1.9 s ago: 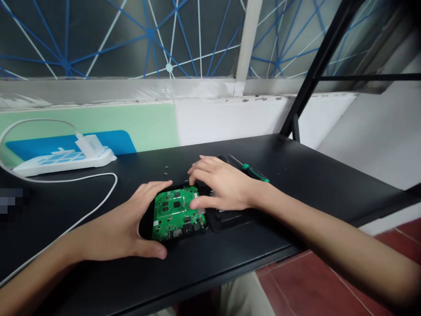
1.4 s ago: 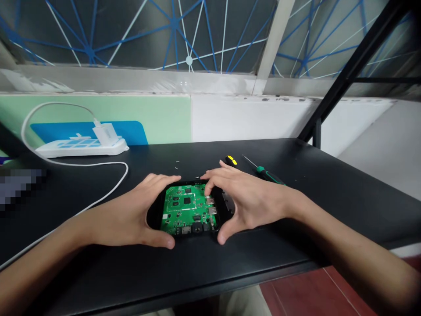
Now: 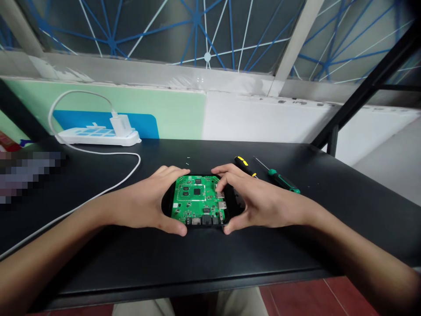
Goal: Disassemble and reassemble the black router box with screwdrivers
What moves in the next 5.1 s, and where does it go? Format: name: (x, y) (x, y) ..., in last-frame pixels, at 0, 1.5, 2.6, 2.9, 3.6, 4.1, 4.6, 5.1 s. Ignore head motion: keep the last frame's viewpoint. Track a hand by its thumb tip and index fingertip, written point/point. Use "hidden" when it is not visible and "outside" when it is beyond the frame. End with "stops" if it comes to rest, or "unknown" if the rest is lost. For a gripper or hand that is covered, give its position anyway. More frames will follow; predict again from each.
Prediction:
green circuit board: (199, 200) (197, 195) (199, 173) (200, 172) (200, 171) (199, 176) (196, 173) (186, 180)
black router base shell: (195, 202) (193, 214) stops
left hand: (185, 232)/(191, 175) (184, 234)/(187, 167) (186, 201)/(184, 137) (186, 200)/(185, 139) (187, 198)/(184, 139) (194, 199)/(199, 145) (197, 202)/(194, 136) (207, 221)/(179, 119)
right hand: (224, 234)/(221, 196) (222, 204)/(215, 171) (218, 205)/(218, 144) (208, 211)/(213, 142) (208, 203)/(214, 141) (203, 203)/(206, 145) (201, 232)/(225, 133) (199, 234)/(208, 138)

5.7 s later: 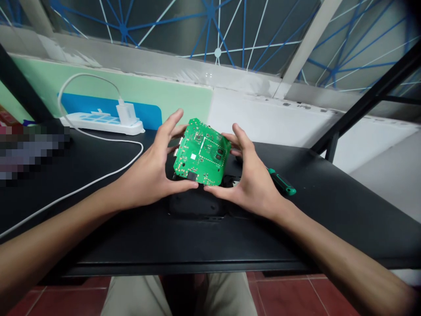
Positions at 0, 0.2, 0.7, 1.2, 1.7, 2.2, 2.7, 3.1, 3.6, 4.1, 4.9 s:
green circuit board: (202, 154) (206, 152) (203, 159) (202, 162) (202, 162) (202, 162) (202, 162) (204, 161) (211, 164) (202, 158) (198, 160)
left hand: (201, 187)/(186, 109) (197, 176)/(188, 110) (197, 182)/(195, 120) (195, 183)/(196, 126) (195, 184)/(196, 126) (195, 184)/(197, 129) (195, 184)/(199, 131) (201, 184)/(206, 127) (201, 182)/(223, 137) (213, 197)/(205, 109) (205, 196)/(197, 118)
right hand: (204, 192)/(232, 121) (209, 185)/(235, 122) (212, 187)/(224, 128) (211, 191)/(222, 130) (212, 192)/(227, 127) (211, 192)/(228, 126) (211, 192)/(227, 127) (209, 193)/(223, 129) (206, 195)/(231, 126) (218, 184)/(225, 129) (218, 190)/(224, 131)

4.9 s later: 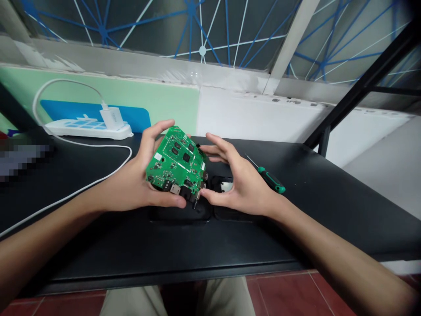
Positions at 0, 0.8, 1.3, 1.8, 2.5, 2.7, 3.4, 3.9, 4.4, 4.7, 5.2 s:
green circuit board: (178, 164) (185, 171) (182, 187) (180, 191) (178, 195) (178, 196) (179, 197) (171, 214) stops
black router cover with white label: (229, 191) (229, 191) (229, 191) (229, 191) (229, 191) (229, 191) (229, 191) (229, 191) (226, 201) (217, 173) (133, 171)
black router base shell: (180, 209) (176, 201) (174, 197) (174, 197) (174, 197) (175, 198) (176, 198) (176, 219) stops
left hand: (186, 201)/(174, 120) (159, 232)/(169, 154) (159, 225)/(169, 152) (159, 225)/(172, 163) (158, 227)/(173, 170) (158, 227)/(172, 170) (158, 230)/(172, 180) (164, 226)/(172, 181) (166, 228)/(173, 181) (167, 230)/(173, 183) (177, 203)/(163, 132)
right hand: (201, 194)/(203, 133) (209, 191)/(207, 135) (208, 202)/(198, 145) (207, 206)/(197, 149) (202, 205)/(192, 163) (201, 204)/(192, 164) (206, 182)/(201, 154) (234, 186)/(230, 164) (248, 223)/(235, 171) (240, 201)/(238, 141) (187, 202)/(185, 134)

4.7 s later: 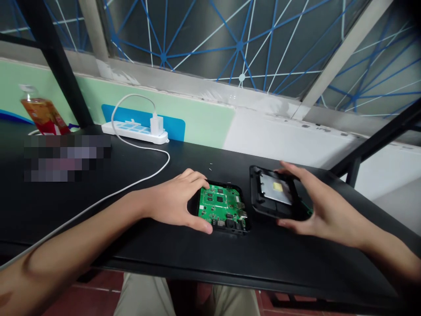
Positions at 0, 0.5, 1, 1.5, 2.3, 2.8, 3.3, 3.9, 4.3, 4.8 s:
black router cover with white label: (278, 191) (229, 182) (236, 186) (232, 185) (232, 185) (240, 183) (269, 184) (243, 184) (238, 181) (238, 192)
left hand: (212, 234)/(210, 191) (220, 211)/(224, 149) (223, 216)/(237, 155) (217, 209)/(229, 154) (216, 212)/(227, 153) (217, 206)/(230, 155) (229, 205)/(267, 152) (230, 232)/(239, 149) (219, 210)/(228, 146) (219, 221)/(226, 161)
right hand: (275, 220)/(279, 163) (226, 211)/(240, 152) (226, 218)/(246, 157) (230, 223)/(246, 157) (234, 219)/(264, 149) (231, 219)/(268, 150) (235, 228)/(296, 152) (228, 229)/(251, 153) (231, 217)/(256, 149) (236, 229)/(255, 151)

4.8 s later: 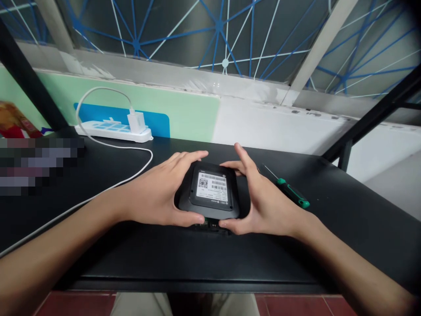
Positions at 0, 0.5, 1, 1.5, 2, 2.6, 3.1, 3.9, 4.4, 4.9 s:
black router cover with white label: (212, 190) (210, 199) (208, 201) (208, 202) (208, 202) (207, 203) (207, 203) (207, 204) (207, 213) (200, 207)
black router base shell: (210, 229) (210, 229) (209, 231) (208, 232) (208, 231) (209, 233) (208, 233) (209, 235) (210, 246) (200, 236)
black and yellow screwdriver: (257, 175) (257, 175) (257, 175) (257, 175) (257, 175) (257, 175) (257, 175) (257, 175) (254, 169) (272, 157)
left hand: (201, 222)/(207, 155) (199, 227)/(210, 169) (197, 232)/(210, 174) (197, 238)/(206, 178) (197, 241)/(206, 174) (204, 233)/(210, 177) (203, 236)/(205, 174) (204, 235)/(205, 174) (201, 252)/(210, 179) (201, 252)/(210, 180)
right hand: (221, 228)/(236, 141) (221, 234)/(230, 148) (220, 236)/(227, 149) (219, 237)/(223, 153) (218, 240)/(219, 158) (218, 232)/(217, 162) (215, 233)/(214, 165) (214, 231)/(211, 169) (242, 169)/(249, 156) (265, 152)/(268, 136)

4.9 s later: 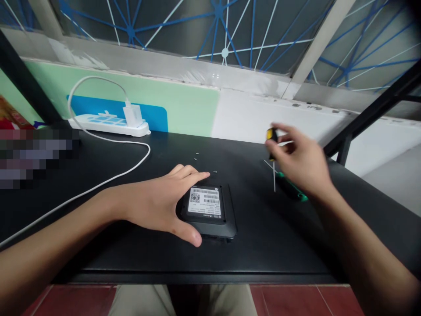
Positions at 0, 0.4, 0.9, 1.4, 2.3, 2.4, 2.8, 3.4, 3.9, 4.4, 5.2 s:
black and yellow screwdriver: (272, 150) (252, 145) (227, 158) (244, 147) (246, 156) (248, 155) (248, 155) (250, 154) stops
small silver screw: (197, 154) (197, 154) (195, 153) (200, 148) (214, 183) (213, 181) (213, 181) (213, 182) (216, 179) (214, 179) (214, 182)
left hand: (200, 244)/(210, 173) (201, 246)/(212, 179) (204, 246)/(211, 178) (200, 241)/(208, 175) (204, 216)/(205, 170) stops
right hand: (265, 145)/(269, 129) (252, 146)/(275, 139) (226, 162)/(244, 157) (248, 144)/(263, 141) (259, 145)/(257, 136) (260, 146)/(259, 136) (260, 145)/(260, 136) (264, 144)/(263, 134) (267, 143)/(269, 131) (267, 143)/(268, 131) (263, 140)/(266, 126)

